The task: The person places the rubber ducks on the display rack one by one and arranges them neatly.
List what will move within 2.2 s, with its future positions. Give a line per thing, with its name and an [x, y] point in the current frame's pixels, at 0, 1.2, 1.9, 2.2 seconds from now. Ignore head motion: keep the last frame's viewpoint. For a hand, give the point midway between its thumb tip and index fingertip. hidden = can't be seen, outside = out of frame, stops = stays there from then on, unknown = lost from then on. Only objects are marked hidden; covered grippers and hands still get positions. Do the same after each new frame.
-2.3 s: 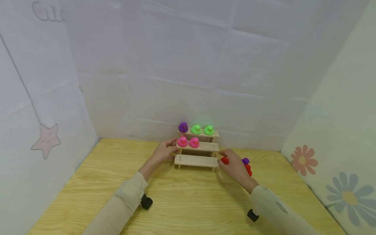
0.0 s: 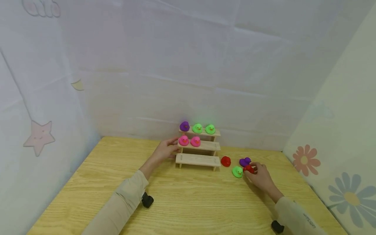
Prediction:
red rubber duck: [249, 170] [247, 165] [230, 152] [219, 147]
right hand: [243, 169] [242, 165] [226, 153] [216, 148]

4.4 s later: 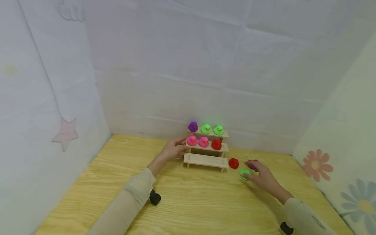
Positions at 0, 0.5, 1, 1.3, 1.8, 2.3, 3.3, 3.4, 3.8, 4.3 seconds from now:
green rubber duck: [245, 174] [245, 174] [246, 174] [246, 174] [244, 170] [235, 168] [204, 159] [201, 158] [193, 156] [192, 156]
right hand: [238, 169] [240, 173] [241, 173] [241, 173] [238, 170] [229, 169] [198, 159] [195, 159] [187, 157] [185, 158]

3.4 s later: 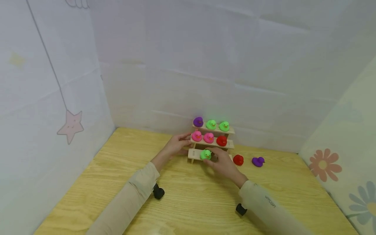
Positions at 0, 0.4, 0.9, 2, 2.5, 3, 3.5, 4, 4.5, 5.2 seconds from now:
green rubber duck: [206, 155] [198, 152] stops
right hand: [200, 155] [192, 153] [190, 154] [237, 159] [253, 162] [254, 158] [252, 160] [252, 160] [253, 163] [252, 163]

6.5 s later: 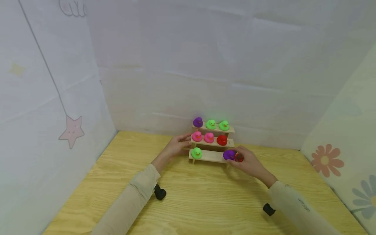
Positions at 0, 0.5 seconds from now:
purple rubber duck: [229, 155] [217, 153]
right hand: [223, 157] [210, 155]

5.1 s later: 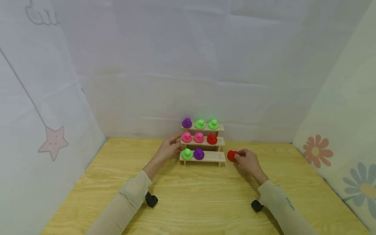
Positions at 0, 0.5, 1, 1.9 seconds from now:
red rubber duck: [233, 155] [233, 152] [228, 150] [222, 155]
right hand: [231, 155] [232, 152] [226, 151] [217, 153]

